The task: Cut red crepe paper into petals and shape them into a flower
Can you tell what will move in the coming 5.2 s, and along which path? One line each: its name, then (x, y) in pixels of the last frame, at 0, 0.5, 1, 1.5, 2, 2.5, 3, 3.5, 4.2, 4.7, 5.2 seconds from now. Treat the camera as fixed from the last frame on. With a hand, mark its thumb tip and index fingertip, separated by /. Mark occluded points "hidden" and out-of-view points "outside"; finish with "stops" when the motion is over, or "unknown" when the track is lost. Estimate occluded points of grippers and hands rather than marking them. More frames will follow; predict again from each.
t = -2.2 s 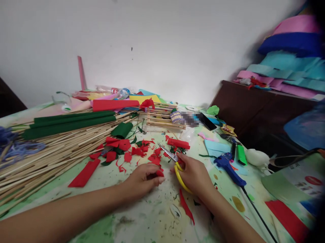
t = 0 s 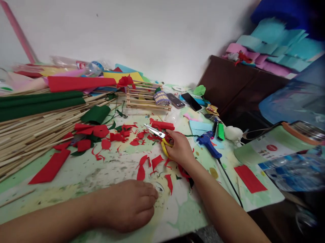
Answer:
small red crepe paper petals: hidden hidden hidden hidden (131, 144) (135, 148) (133, 139) (138, 145) (138, 148) (139, 147) (140, 146)
left hand: (155, 212)/(162, 219) (151, 197)/(162, 199) (152, 197)/(157, 208) (154, 222)/(151, 226) (129, 145)/(133, 144) (135, 150)/(137, 147) (130, 140)/(128, 138) (134, 143)/(133, 139) (136, 145)/(137, 143) (136, 146)/(135, 141) (137, 145)/(134, 142)
right hand: (164, 143)/(165, 131) (166, 144)/(166, 131) (167, 143)/(167, 131) (173, 144)/(170, 141) (148, 159)/(140, 160) (146, 149)/(144, 141) (152, 139)/(151, 140) (143, 149)/(138, 144) (149, 152)/(135, 148) (149, 141)/(147, 141) (139, 149)/(141, 146)

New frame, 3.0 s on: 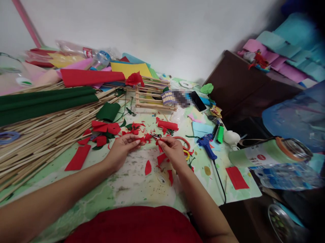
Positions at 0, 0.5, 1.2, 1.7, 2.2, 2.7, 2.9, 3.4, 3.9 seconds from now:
small red crepe paper petals: (143, 140) (148, 146) (148, 148) (148, 147) (148, 146) (150, 148) (150, 149) stops
left hand: (140, 140)/(139, 138) (144, 143)/(143, 140) (146, 146)/(146, 144) (146, 147)/(145, 142) (146, 147)/(144, 142) (146, 146)/(144, 146) (147, 148)/(145, 146) stops
right hand: (159, 142)/(158, 142) (152, 150)/(148, 147) (156, 152)/(145, 149) (157, 143)/(155, 142) (148, 149)/(149, 146) (152, 149)/(154, 150) (153, 150)/(152, 150) stops

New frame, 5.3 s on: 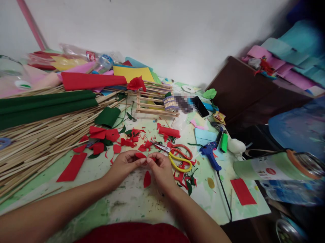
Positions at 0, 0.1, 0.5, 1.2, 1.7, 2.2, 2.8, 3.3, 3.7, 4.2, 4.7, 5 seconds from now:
right hand: (147, 158)/(146, 160) (148, 158)/(147, 158) (155, 160)/(149, 152) (151, 159)/(145, 159) (150, 158)/(149, 156) (149, 158)/(150, 157) (148, 159)/(147, 160) (149, 160)/(147, 161) (149, 161)/(148, 161) (150, 160)/(149, 163) stops

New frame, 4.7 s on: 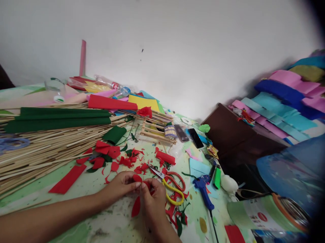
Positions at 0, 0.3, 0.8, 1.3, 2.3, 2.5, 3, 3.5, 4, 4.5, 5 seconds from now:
left hand: (142, 183)/(139, 185) (142, 184)/(139, 185) (143, 186)/(140, 187) (144, 186)/(139, 187) (141, 183)/(139, 186) (142, 182)/(141, 183) (141, 181)/(141, 181) (142, 182)/(141, 183) (140, 177)/(139, 179) (141, 180)/(140, 182) (141, 184)/(139, 187)
right hand: (144, 183)/(142, 186) (144, 184)/(142, 187) (147, 183)/(144, 185) (146, 184)/(144, 187) (143, 185)/(140, 188) (143, 182)/(140, 186) (144, 182)/(140, 184) (144, 182)/(140, 184) (155, 176)/(152, 181) (145, 181)/(143, 186) (146, 186)/(146, 179)

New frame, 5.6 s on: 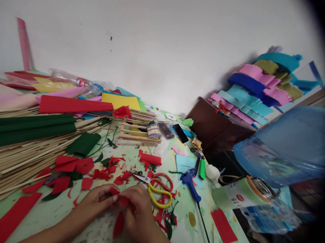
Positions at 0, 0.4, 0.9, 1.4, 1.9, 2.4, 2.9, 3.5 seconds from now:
small red crepe paper petals: (119, 196) (118, 194) (118, 187) (123, 190) stops
left hand: (123, 197)/(119, 199) (122, 198)/(120, 200) (122, 190)/(121, 195) (126, 193)/(127, 195) (126, 194)/(127, 195) (126, 194)/(126, 196) (125, 195)/(125, 196) (124, 198)/(123, 197)
right hand: (127, 207)/(116, 199) (124, 202)/(118, 201) (130, 191)/(130, 193) (130, 189)/(131, 189) (128, 189)/(129, 189) (131, 187)/(129, 192) (125, 193)/(125, 196) (127, 193)/(126, 196)

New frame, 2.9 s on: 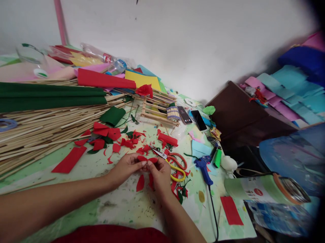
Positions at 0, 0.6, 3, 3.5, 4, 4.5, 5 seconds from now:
small red crepe paper petals: (147, 160) (147, 160) (143, 159) (153, 154) (148, 159) (153, 161) (150, 159)
right hand: (148, 161)/(148, 164) (149, 162)/(148, 164) (148, 159)/(149, 161) (156, 158)/(157, 158) (153, 159)/(153, 160) stops

